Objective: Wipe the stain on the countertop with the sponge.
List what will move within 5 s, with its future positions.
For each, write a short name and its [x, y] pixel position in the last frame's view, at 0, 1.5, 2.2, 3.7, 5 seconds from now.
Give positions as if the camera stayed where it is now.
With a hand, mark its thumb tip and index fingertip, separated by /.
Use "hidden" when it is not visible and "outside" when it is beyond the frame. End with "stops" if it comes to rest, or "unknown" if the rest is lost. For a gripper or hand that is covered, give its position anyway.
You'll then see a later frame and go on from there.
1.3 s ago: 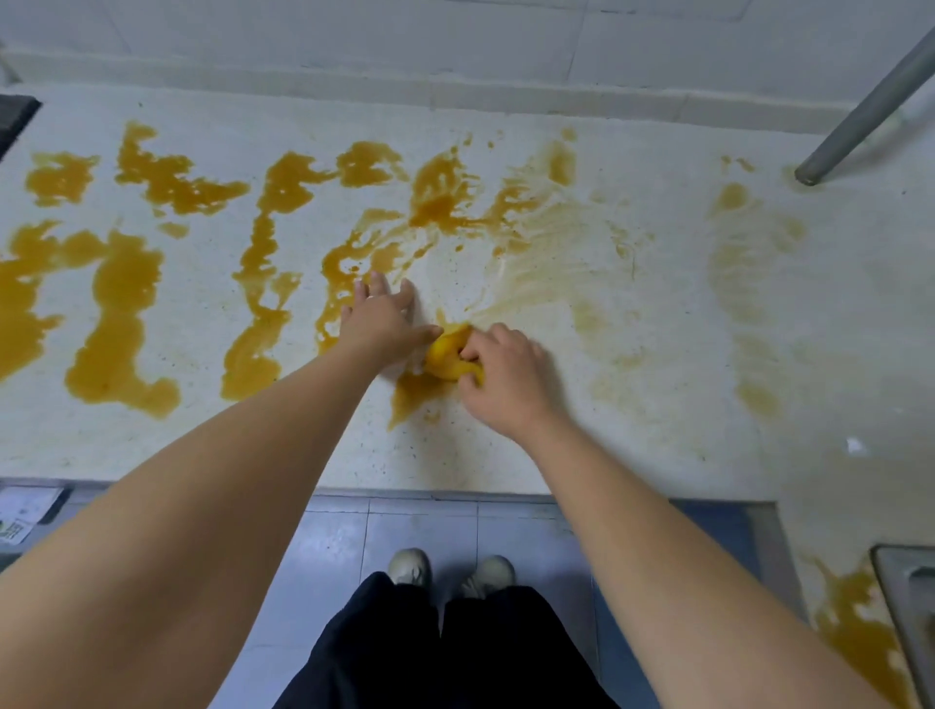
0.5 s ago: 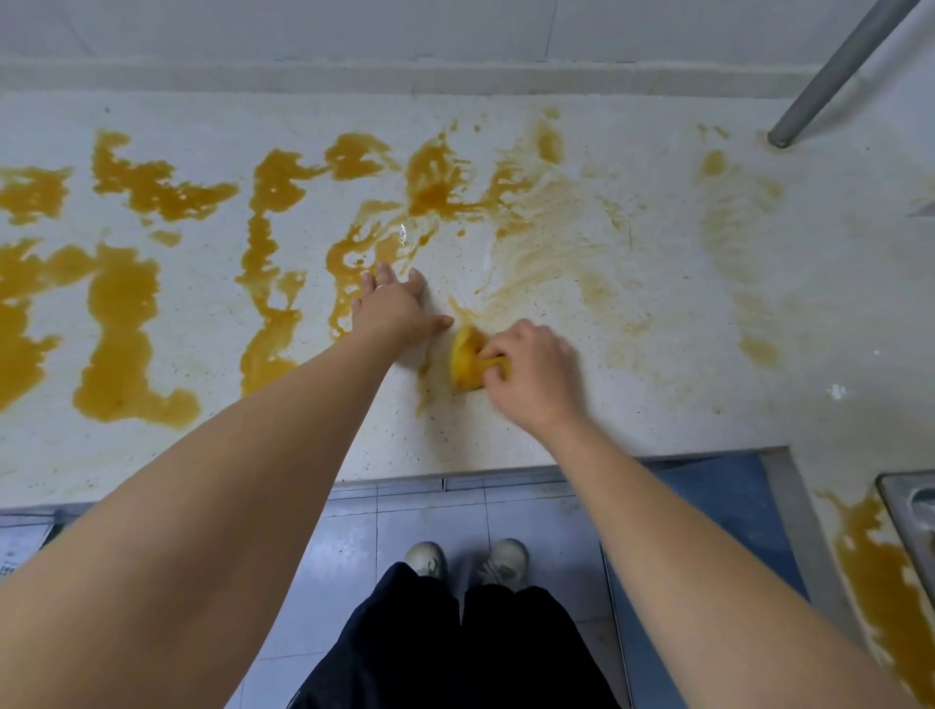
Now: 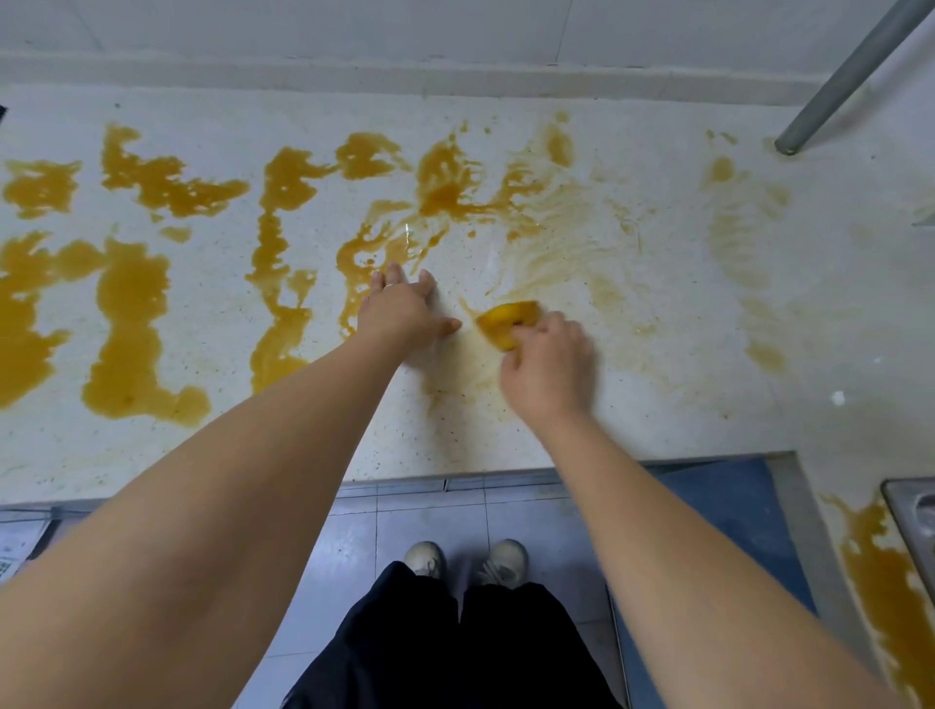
yellow sponge: [507, 323] [486, 237] [473, 204] [459, 146] [423, 185]
left hand: [455, 315]/[422, 263] [467, 253]/[422, 193] [467, 242]/[421, 179] [472, 221]/[421, 153] [413, 224]/[370, 156]
right hand: [515, 347]/[508, 336] [502, 262]/[491, 237] [497, 219]/[483, 194] [487, 163]/[472, 136] [440, 193]/[431, 181]

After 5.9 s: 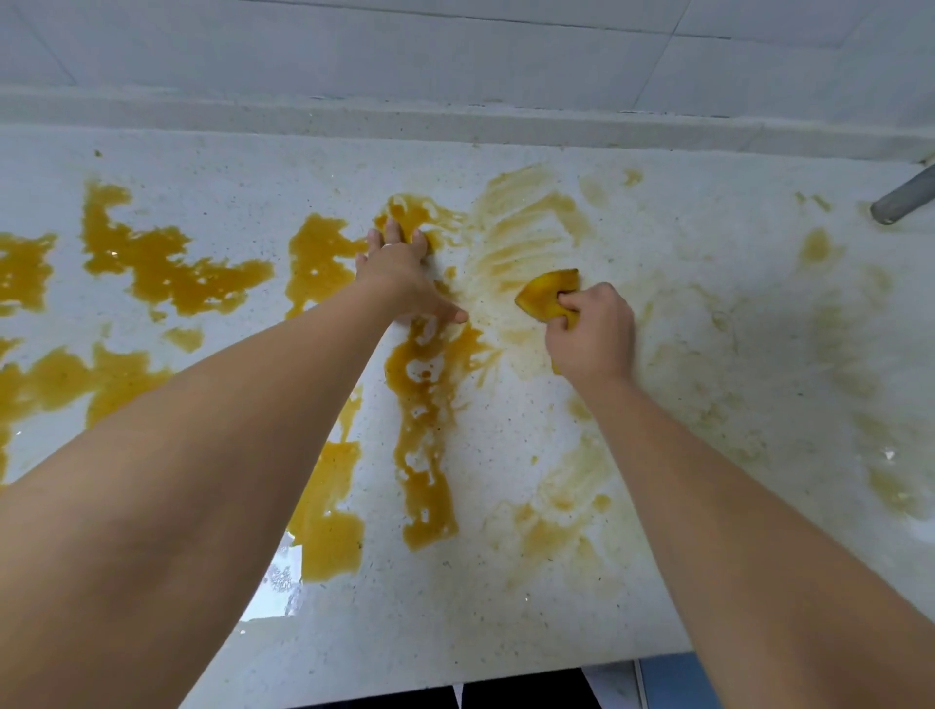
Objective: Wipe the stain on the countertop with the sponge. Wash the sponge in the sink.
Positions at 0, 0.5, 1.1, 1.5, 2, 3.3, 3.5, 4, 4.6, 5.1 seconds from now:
yellow sponge: [549, 295] [432, 387] [483, 410] [470, 444] [450, 501] [461, 494] [509, 470] [445, 507] outside outside
left hand: [462, 312]/[415, 223] [407, 358]/[353, 293] [418, 387]/[358, 322] [418, 402]/[360, 345] [381, 455]/[326, 402] [382, 459]/[325, 402] [380, 460]/[324, 400] [394, 469]/[341, 409] outside outside
right hand: [566, 313]/[563, 294] [455, 403]/[442, 389] [501, 435]/[488, 408] [498, 467]/[484, 440] [478, 512]/[463, 482] [478, 532]/[477, 500] [528, 506]/[530, 460] [467, 537]/[454, 488] outside outside

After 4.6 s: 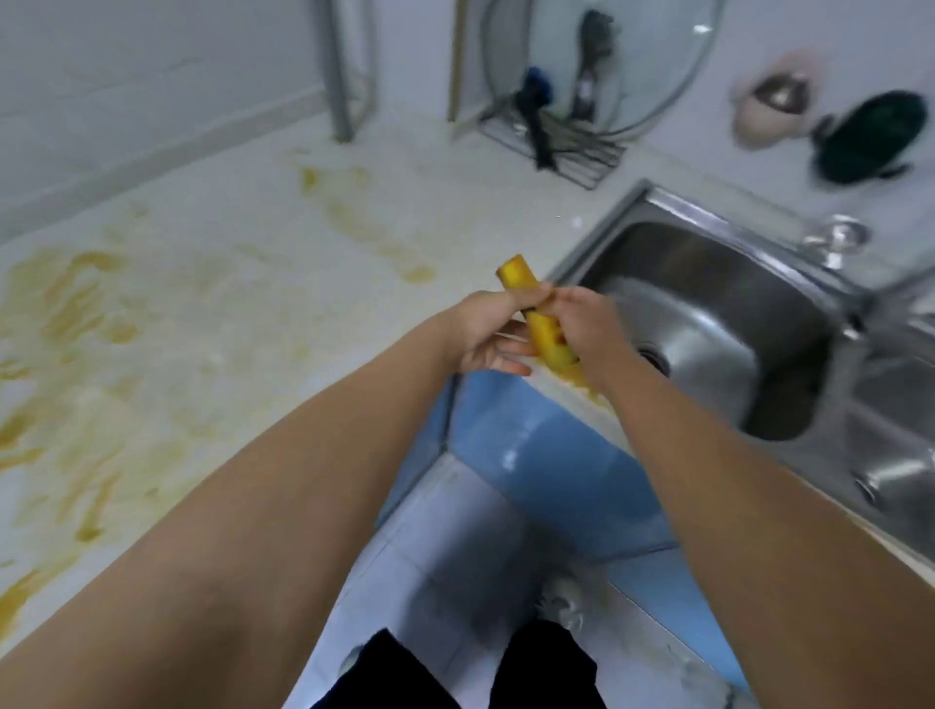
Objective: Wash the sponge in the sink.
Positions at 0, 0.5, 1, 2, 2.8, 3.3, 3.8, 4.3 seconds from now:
yellow sponge: [538, 314] [856, 328] [877, 298] [792, 279] [787, 280] [783, 282] [761, 290] [763, 283]
left hand: [547, 289]/[544, 317] [868, 312]/[852, 319] [898, 276]/[879, 290] [809, 275]/[792, 270] [804, 269]/[802, 270] [779, 273]/[787, 285] [762, 251]/[752, 275] [757, 247]/[751, 268]
right hand: [538, 311]/[532, 306] [903, 321]/[895, 329] outside/[923, 319] [795, 241]/[790, 241] [790, 246]/[783, 250] [779, 259]/[768, 269] [772, 247]/[753, 263] [768, 266]/[754, 276]

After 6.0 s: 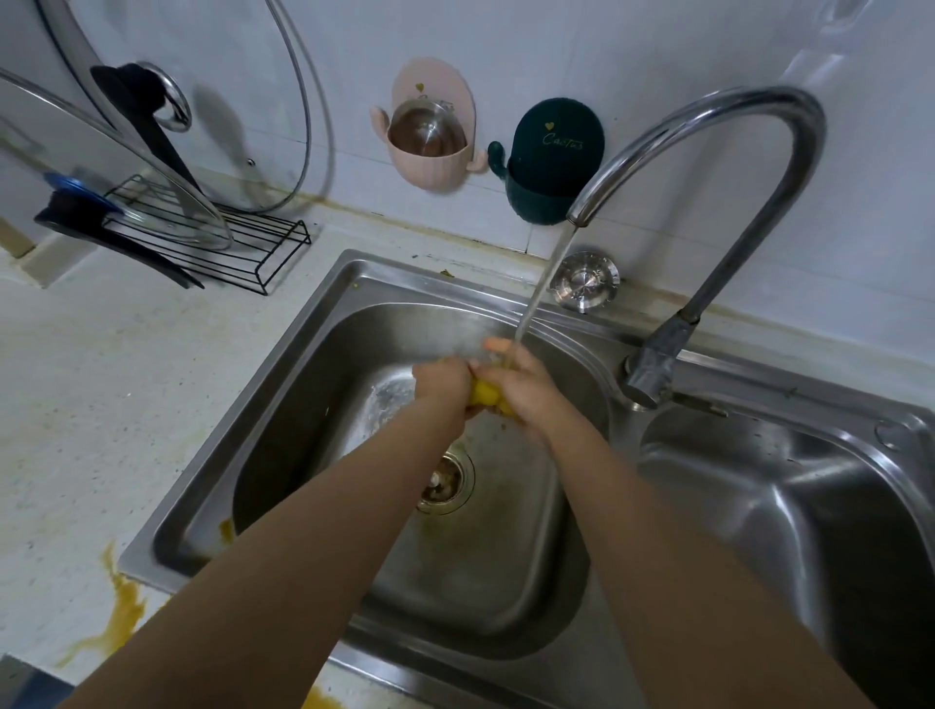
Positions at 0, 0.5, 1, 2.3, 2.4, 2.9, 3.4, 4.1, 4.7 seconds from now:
yellow sponge: [488, 393] [498, 405] [496, 373] [506, 395] [495, 389] [500, 415] [588, 398] [577, 423] [522, 461]
metal faucet lever: [698, 405] [698, 405] [698, 405] [698, 405] [698, 405] [698, 405] [688, 399] [713, 387] [713, 387]
right hand: [464, 359]/[473, 349] [487, 345]/[484, 353] [498, 329]/[486, 353] [491, 355]/[486, 380] [502, 345]/[497, 351] [504, 354]/[489, 373] [688, 388]/[682, 402] [587, 370]/[568, 407] [536, 395]/[520, 421]

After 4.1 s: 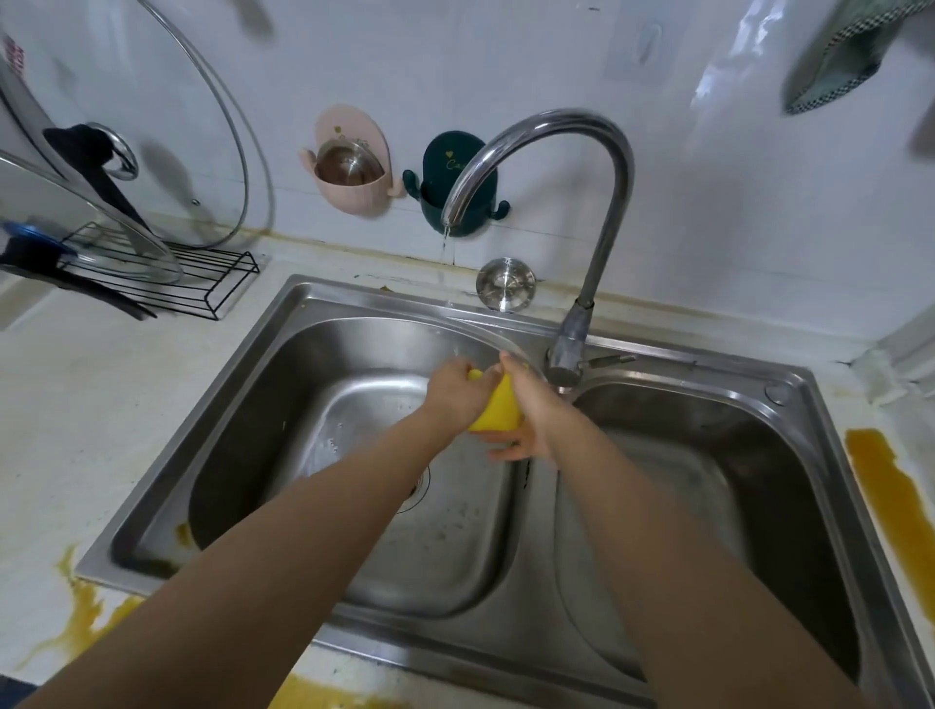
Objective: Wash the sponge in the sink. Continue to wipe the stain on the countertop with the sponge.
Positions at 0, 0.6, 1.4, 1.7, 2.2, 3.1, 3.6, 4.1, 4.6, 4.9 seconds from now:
yellow sponge: [495, 402] [452, 441] [420, 408] hidden hidden [150, 461] outside outside outside outside
left hand: [497, 358]/[487, 378] [449, 430]/[446, 427] [420, 402]/[429, 408] [404, 353]/[436, 394] [437, 414]/[430, 413] [148, 460]/[131, 492] outside outside outside outside
right hand: [498, 354]/[490, 390] [462, 383]/[448, 406] [418, 377]/[423, 392] [418, 341]/[402, 388] [440, 373]/[443, 406] [172, 453]/[179, 435] outside outside outside outside

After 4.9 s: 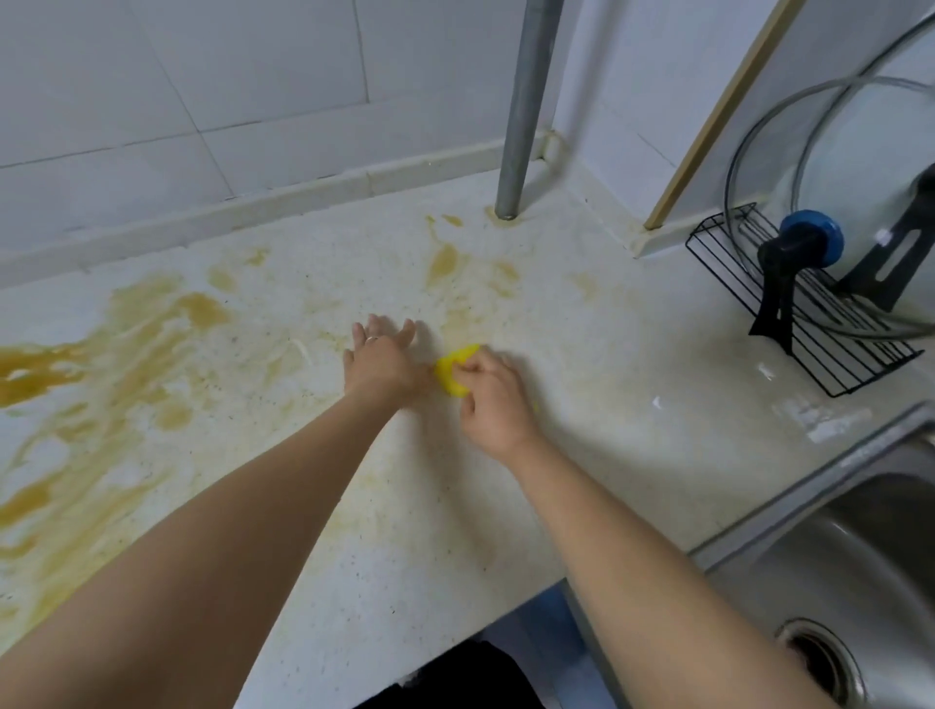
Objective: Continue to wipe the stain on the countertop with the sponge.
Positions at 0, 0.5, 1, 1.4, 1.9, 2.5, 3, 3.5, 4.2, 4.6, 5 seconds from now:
yellow sponge: [460, 370] [520, 309] [427, 312] [472, 271] [417, 270] [415, 213] [407, 243] [417, 264] [429, 257] [368, 265] [264, 247]
left hand: [425, 359]/[405, 312] [416, 343]/[385, 299] [417, 341]/[387, 299] [403, 312]/[365, 268] [402, 313]/[362, 269] [398, 302]/[355, 254] [398, 303]/[355, 252] [398, 303]/[354, 252] [366, 302]/[319, 255] [252, 338]/[197, 293] [253, 337]/[196, 291]
right hand: [477, 399]/[458, 381] [535, 328]/[519, 305] [444, 335]/[421, 313] [492, 289]/[475, 273] [439, 287]/[418, 270] [431, 233]/[417, 221] [437, 249]/[413, 233] [435, 277]/[421, 266] [443, 274]/[433, 256] [382, 285]/[377, 272] [281, 266]/[267, 252]

